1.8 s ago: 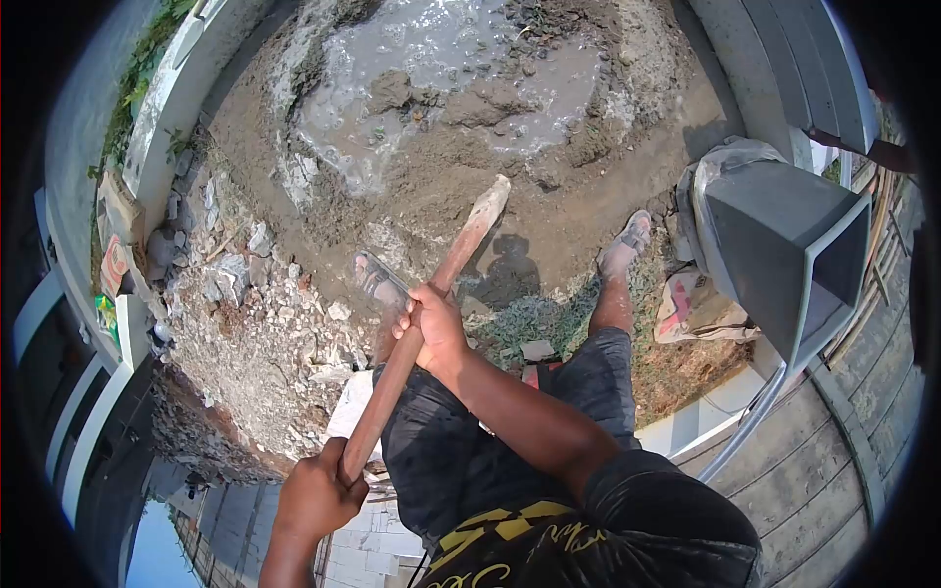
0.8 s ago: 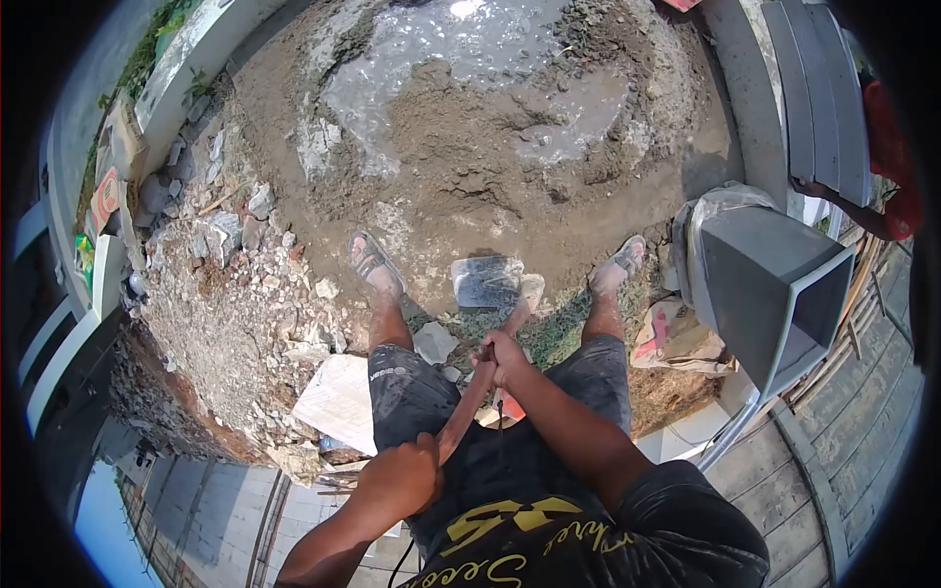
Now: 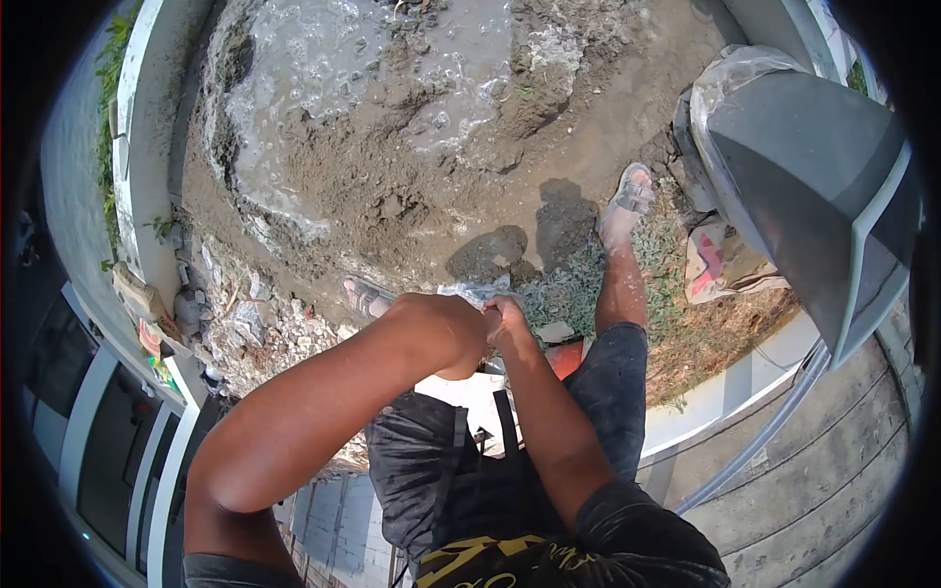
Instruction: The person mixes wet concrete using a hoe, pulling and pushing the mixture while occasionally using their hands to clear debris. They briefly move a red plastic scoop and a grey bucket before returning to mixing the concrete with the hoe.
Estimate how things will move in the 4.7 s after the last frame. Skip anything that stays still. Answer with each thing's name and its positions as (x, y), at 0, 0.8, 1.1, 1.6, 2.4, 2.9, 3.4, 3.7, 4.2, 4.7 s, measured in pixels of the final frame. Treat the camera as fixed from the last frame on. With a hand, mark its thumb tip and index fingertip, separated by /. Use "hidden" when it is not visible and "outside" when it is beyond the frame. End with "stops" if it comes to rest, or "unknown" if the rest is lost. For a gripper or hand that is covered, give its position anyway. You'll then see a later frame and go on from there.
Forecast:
wooden-handled hoe: (490, 316) (487, 274) (460, 293) (381, 324) (589, 283) (476, 321) (444, 343) (421, 356) (350, 382) (292, 354)
left hand: (438, 358)/(495, 314) (412, 361)/(397, 338) (386, 424)/(365, 396) (323, 517)/(310, 505) (529, 423)/(520, 403) (441, 459)/(432, 444) (420, 472)/(410, 457) (391, 460)/(386, 444) (331, 510)/(319, 486) (329, 470)/(319, 462)
right hand: (483, 299)/(480, 305) (495, 241)/(499, 244) (466, 251)/(471, 255) (341, 368)/(366, 358) (586, 243)/(589, 247) (482, 296)/(501, 285) (445, 329)/(457, 321) (436, 315)/(438, 315) (368, 326)/(371, 328) (283, 373)/(297, 361)

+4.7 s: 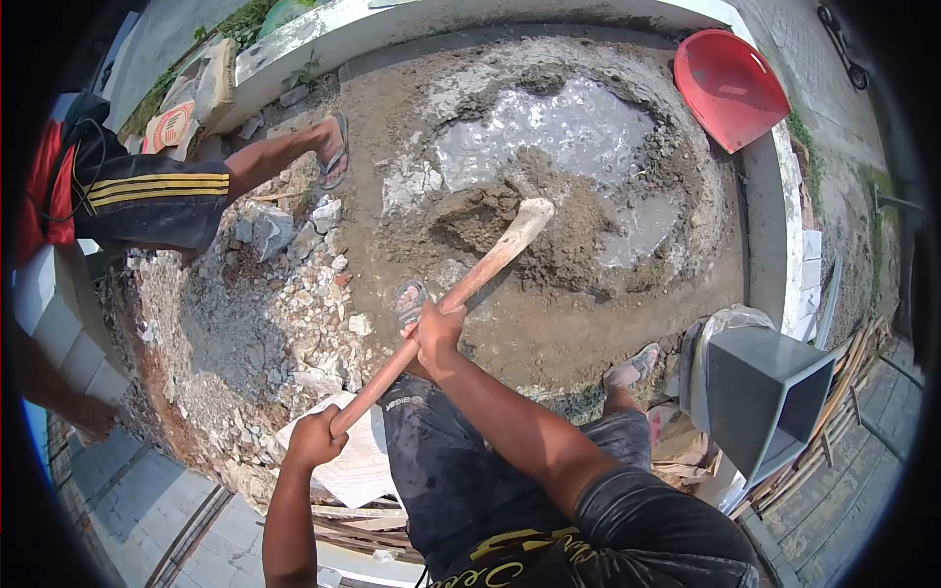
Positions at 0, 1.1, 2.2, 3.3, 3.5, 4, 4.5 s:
wooden-handled hoe: (459, 294) (494, 400) (478, 278) (409, 183) (412, 207) (383, 322) (387, 286)
left hand: (344, 435)/(335, 419) (465, 456)/(451, 446) (444, 276)/(434, 251) (260, 254)/(261, 242) (237, 293)/(242, 276) (271, 350)/(272, 315) (351, 241)/(343, 234)
right hand: (425, 301)/(442, 304) (483, 385)/(479, 391) (470, 272)/(473, 277) (390, 177)/(390, 183) (413, 205)/(411, 212) (396, 310)/(398, 310) (397, 294)/(397, 299)

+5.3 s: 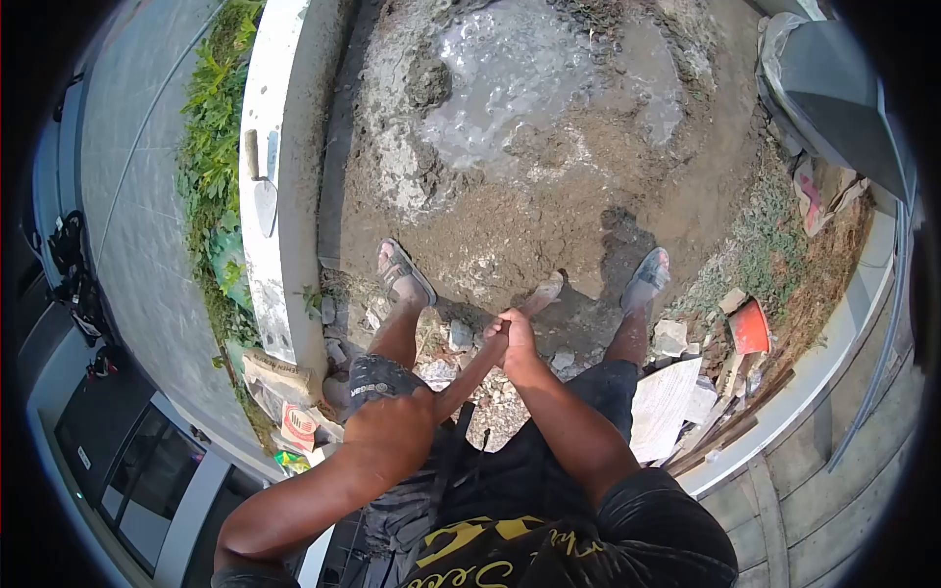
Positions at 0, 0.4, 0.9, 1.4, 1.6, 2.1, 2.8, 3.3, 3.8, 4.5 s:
wooden-handled hoe: (497, 344) (420, 360) (401, 236) (504, 348) (528, 387) (576, 361) (584, 335) (590, 355) (419, 181) (522, 329)
left hand: (419, 424)/(410, 416) (308, 454)/(299, 452) (322, 366)/(313, 358) (398, 492)/(387, 473) (442, 505)/(424, 489) (555, 407)/(538, 400) (548, 425)/(526, 404) (527, 548)/(500, 505) (361, 379)/(345, 351) (436, 506)/(417, 490)
right hand: (501, 313)/(504, 317) (429, 328)/(433, 334) (366, 248)/(377, 242) (485, 341)/(496, 340) (522, 364)/(524, 365) (571, 339)/(572, 342) (577, 293)/(580, 295) (588, 287)/(591, 289) (407, 148)/(427, 146) (507, 308)/(521, 304)

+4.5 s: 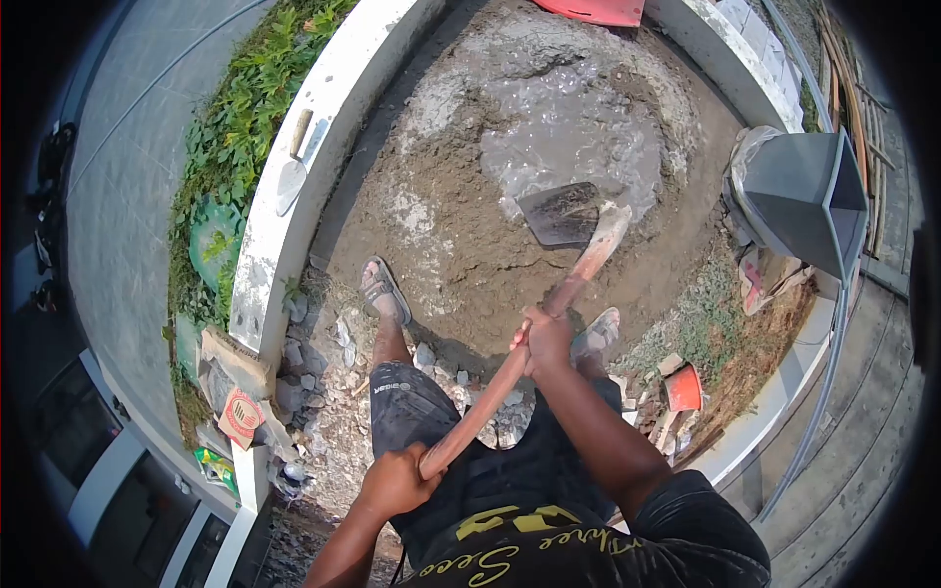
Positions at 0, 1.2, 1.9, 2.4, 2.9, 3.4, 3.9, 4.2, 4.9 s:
wooden-handled hoe: (541, 320) (466, 324) (483, 337) (498, 380) (374, 428) (365, 444) (376, 369) (383, 323) (380, 277)
left hand: (445, 472)/(424, 458) (436, 360)/(415, 340) (348, 385)/(349, 374) (363, 460)/(357, 449) (258, 484)/(259, 453) (270, 524)/(269, 491) (323, 414)/(328, 386) (347, 329)/(358, 308) (267, 293)/(288, 267)
right hand: (527, 307)/(536, 308) (461, 302)/(463, 309) (460, 327)/(469, 331) (480, 374)/(485, 376) (412, 382)/(416, 383) (393, 391)/(396, 389) (382, 336)/(378, 334) (389, 306)/(388, 307) (400, 255)/(393, 259)

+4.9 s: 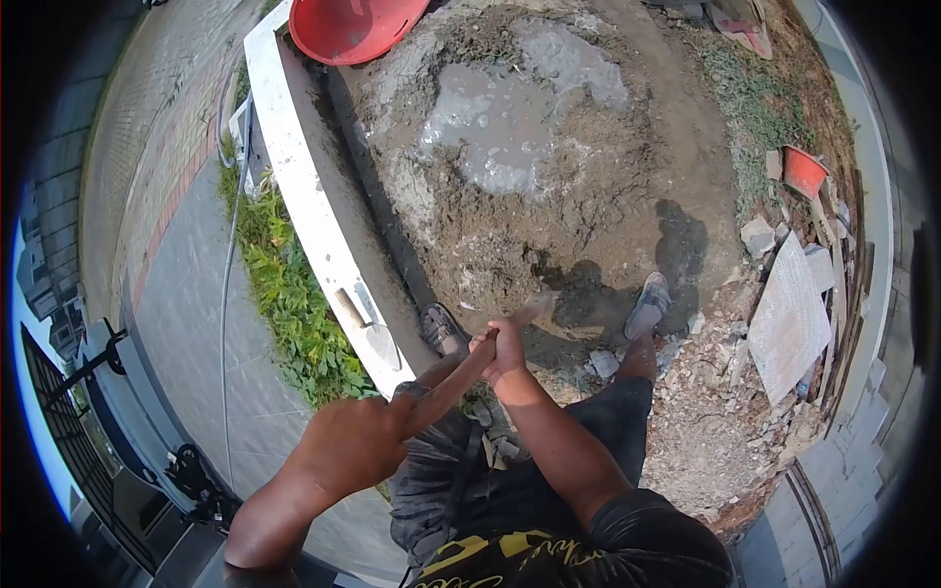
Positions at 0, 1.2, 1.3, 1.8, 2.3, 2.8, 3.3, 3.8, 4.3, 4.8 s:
wooden-handled hoe: (482, 354) (516, 336) (531, 368) (555, 362) (557, 352) (570, 329) (564, 364) (477, 373) (488, 364) (459, 317)
left hand: (395, 445)/(394, 416) (438, 506)/(428, 491) (444, 514)/(434, 498) (521, 390)/(500, 395) (491, 431)/(479, 406) (455, 433)/(450, 420) (483, 530)/(470, 513) (433, 496)/(417, 485) (428, 403)/(420, 397) (394, 349)/(386, 339)
right hand: (491, 319)/(490, 327) (494, 345)/(499, 350) (516, 373)/(521, 377) (556, 352)/(557, 355) (555, 329)/(557, 332) (541, 333)/(551, 335) (536, 380)/(541, 386) (468, 366)/(471, 367) (499, 353)/(499, 352) (465, 298)/(468, 303)

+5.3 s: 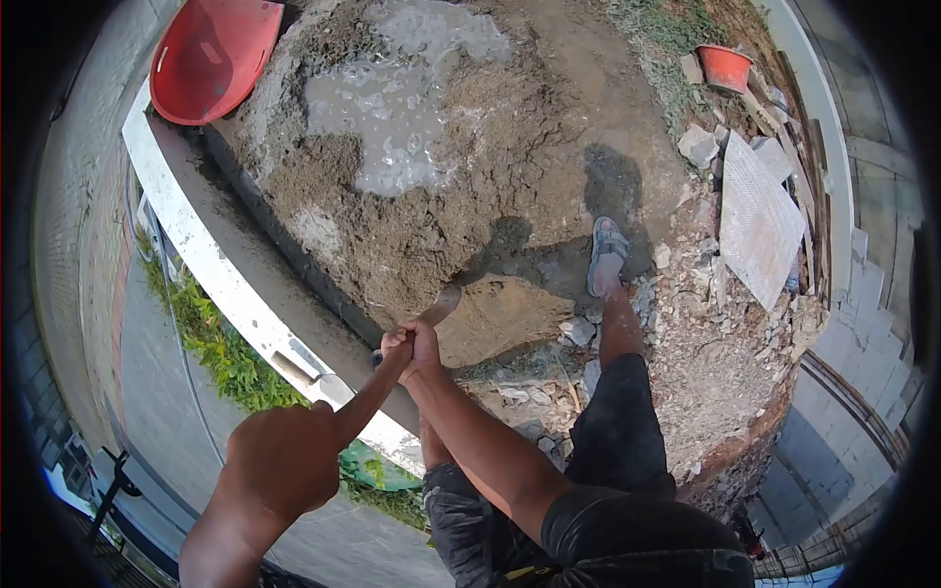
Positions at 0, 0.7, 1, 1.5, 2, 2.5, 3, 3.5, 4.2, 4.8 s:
wooden-handled hoe: (398, 356) (527, 277) (592, 246) (769, 294) (857, 212) hidden hidden hidden outside outside
left hand: (316, 454)/(315, 434) (416, 428)/(407, 409) (468, 377)/(459, 362) (515, 468)/(507, 464) (587, 397)/(580, 421) outside/(691, 19) unknown
right hand: (403, 320)/(406, 330) (498, 282)/(516, 272) (567, 249)/(578, 249) (778, 256)/(781, 261) (866, 217)/(862, 211) unknown

